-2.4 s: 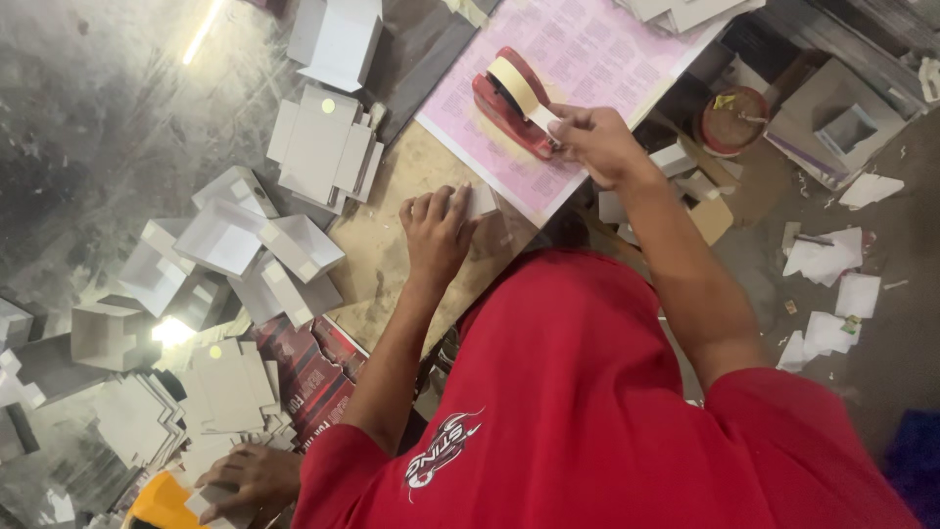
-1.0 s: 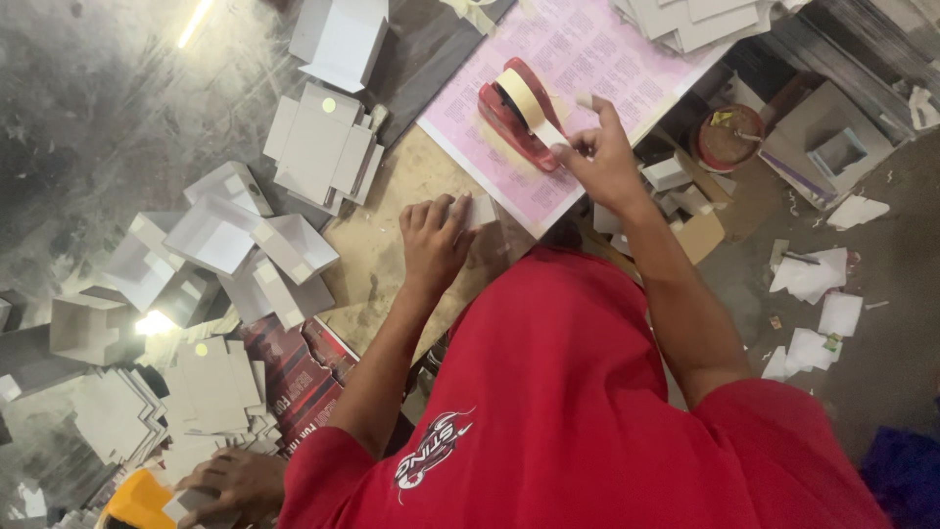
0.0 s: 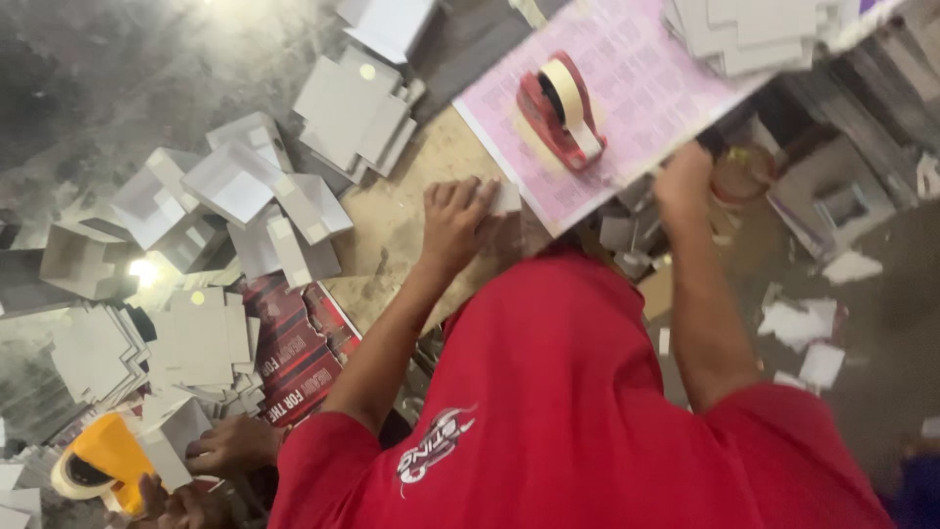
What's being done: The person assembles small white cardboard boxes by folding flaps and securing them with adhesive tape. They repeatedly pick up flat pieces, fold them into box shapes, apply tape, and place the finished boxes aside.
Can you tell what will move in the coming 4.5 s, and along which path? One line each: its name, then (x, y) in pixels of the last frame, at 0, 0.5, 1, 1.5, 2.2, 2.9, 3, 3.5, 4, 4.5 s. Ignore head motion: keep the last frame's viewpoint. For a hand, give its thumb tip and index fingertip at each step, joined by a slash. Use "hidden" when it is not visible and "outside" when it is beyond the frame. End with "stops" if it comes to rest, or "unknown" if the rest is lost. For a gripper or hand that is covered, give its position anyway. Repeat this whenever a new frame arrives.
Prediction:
left hand: (501, 213)/(492, 179) (500, 214)/(493, 180) (501, 213)/(493, 180) (502, 215)/(490, 179) (496, 207)/(481, 175) (484, 191)/(433, 167) (488, 186)/(461, 154) (502, 196)/(489, 196) stops
right hand: (656, 161)/(669, 145) (577, 195)/(626, 137) (521, 187)/(526, 124) (503, 203)/(519, 134) (515, 193)/(526, 144) (511, 227)/(507, 180) (514, 224)/(508, 178) (511, 220)/(499, 176) (508, 220)/(494, 177) (507, 213)/(501, 168)

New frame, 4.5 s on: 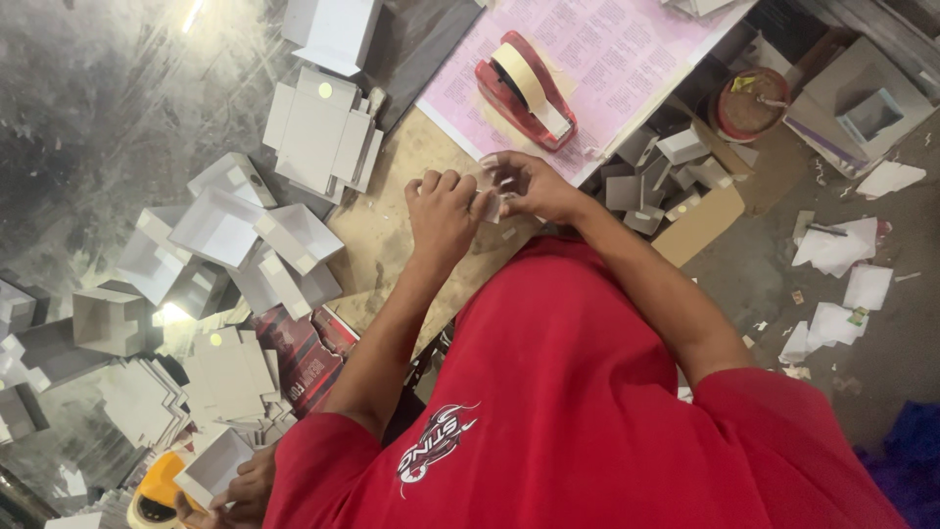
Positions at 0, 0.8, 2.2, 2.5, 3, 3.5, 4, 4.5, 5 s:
small white cardboard box: (488, 206) (490, 212) (490, 209) (490, 209) (493, 214) (651, 213) hidden hidden hidden
left hand: (488, 194)/(472, 194) (489, 191)/(472, 194) (483, 187)/(472, 191) (484, 186)/(473, 191) (485, 192)/(476, 196) (490, 222)/(473, 193) stops
right hand: (496, 209)/(483, 164) (507, 209)/(506, 161) (506, 211)/(492, 200) (500, 211)/(491, 199) (507, 203)/(501, 204) (695, 223)/(683, 225) (694, 190)/(698, 177) (667, 197)/(670, 187) (633, 222)/(638, 212)

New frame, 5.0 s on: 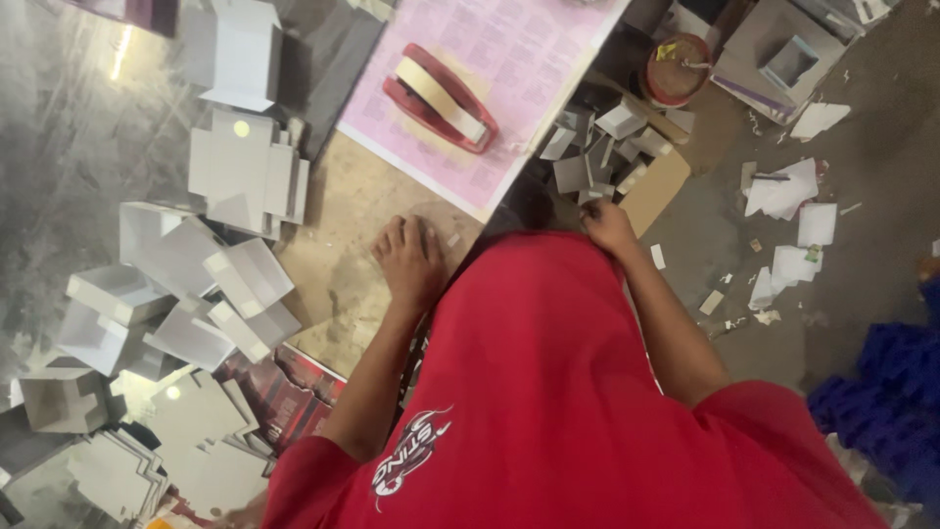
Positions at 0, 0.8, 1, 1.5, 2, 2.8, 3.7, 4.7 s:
white cardboard box blank: (241, 169) (241, 169) (242, 158) (261, 163) (385, 186) (408, 198) (398, 192) (397, 193)
left hand: (430, 233)/(416, 217) (287, 144)/(202, 131) (283, 145)/(188, 120) (248, 142)/(185, 120) (348, 165)/(355, 171) (386, 201)/(387, 183) (416, 195)/(378, 164) (412, 195)/(377, 168)
right hand: (573, 206)/(576, 196) (537, 248)/(545, 246) (533, 243)/(541, 234) (525, 223)/(527, 211) (450, 224)/(421, 176) (434, 180)/(404, 168) (427, 188)/(403, 154) (497, 121)/(497, 124)

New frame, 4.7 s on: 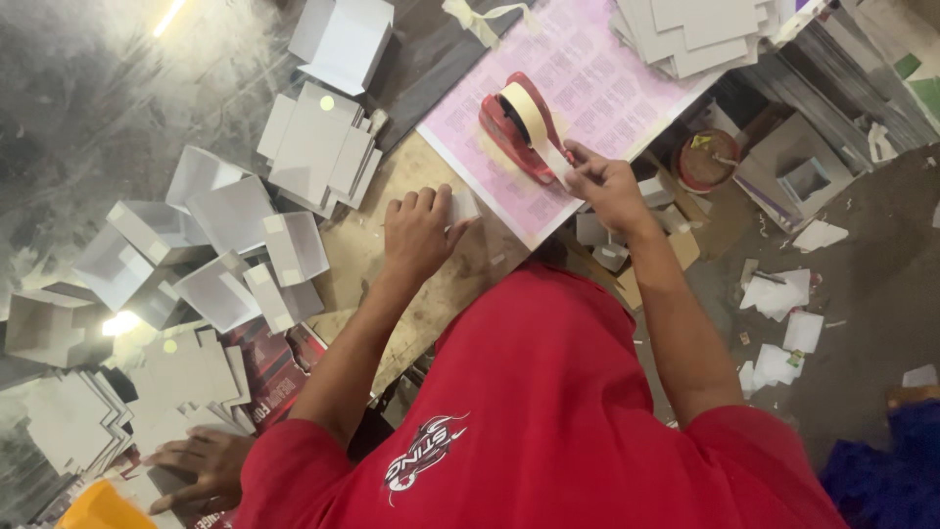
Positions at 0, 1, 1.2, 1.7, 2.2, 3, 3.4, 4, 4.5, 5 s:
white cardboard box blank: (461, 215) (462, 214) (462, 213) (463, 215) (460, 215) (432, 217) (450, 218) stops
left hand: (471, 220)/(444, 186) (470, 222)/(443, 188) (468, 222)/(442, 186) (471, 222)/(442, 188) (469, 224)/(445, 187) (460, 235)/(419, 213) (466, 262)/(428, 193) (462, 235)/(449, 193) (464, 231)/(454, 192) (463, 227)/(453, 189)
right hand: (567, 172)/(564, 175) (576, 170)/(596, 139) (628, 181)/(642, 148) (498, 196)/(504, 144) (466, 204)/(458, 158) (456, 184)/(443, 186) (474, 230)/(445, 178) (465, 209)/(452, 167) (459, 204)/(449, 169) (482, 219)/(486, 161)

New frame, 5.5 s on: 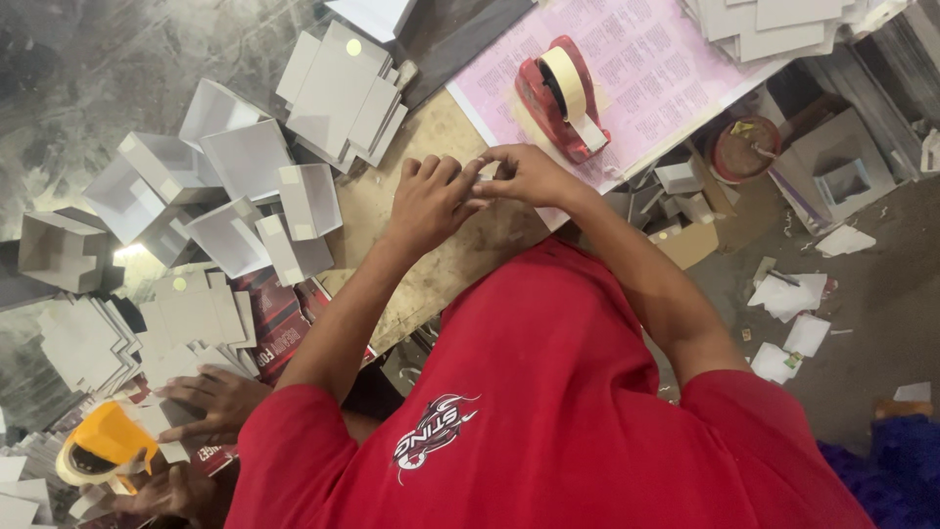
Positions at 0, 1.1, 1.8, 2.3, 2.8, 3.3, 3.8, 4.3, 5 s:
white cardboard box blank: (483, 182) (477, 190) (479, 190) (478, 189) (480, 192) (472, 183) (459, 192) (484, 202) (490, 199)
left hand: (486, 206)/(479, 160) (484, 202)/(478, 161) (485, 201)/(477, 162) (486, 200)/(476, 160) (485, 203)/(477, 165) (477, 194)/(461, 178) (440, 181)/(444, 174) (476, 227)/(465, 178) (480, 215)/(484, 172)
right hand: (484, 192)/(480, 168) (599, 148)/(592, 152) (621, 116)/(620, 88) (582, 138)/(627, 64) (596, 147)/(656, 87) (663, 171)/(733, 123) (489, 201)/(498, 124) (500, 200)/(483, 130) (473, 214)/(496, 138)

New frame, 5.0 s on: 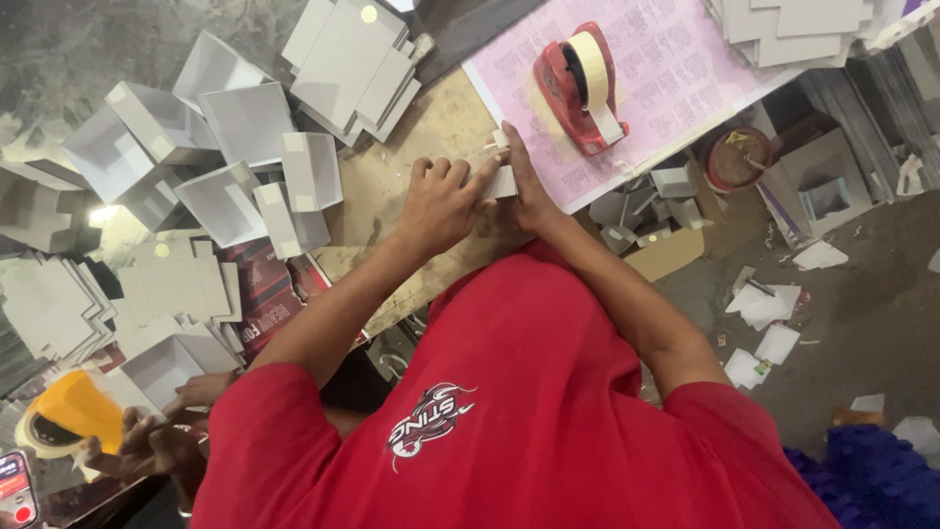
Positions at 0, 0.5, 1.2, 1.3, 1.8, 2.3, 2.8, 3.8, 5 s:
white cardboard box blank: (498, 185) (498, 185) (502, 188) (501, 190) (501, 191) (500, 191) (501, 189) (470, 174) (497, 181)
left hand: (487, 200)/(495, 156) (491, 201)/(493, 159) (494, 201)/(492, 158) (494, 202)/(493, 158) (494, 202)/(493, 158) (495, 203)/(492, 159) (496, 202)/(494, 158) (488, 219)/(470, 187) (502, 199)/(500, 158)
right hand: (479, 199)/(509, 123) (496, 201)/(513, 122) (528, 169)/(554, 103) (532, 169)/(556, 98) (516, 176)/(525, 105) (521, 176)/(530, 107) (512, 181)/(518, 110) (510, 153)/(504, 144) (502, 174)/(498, 139)

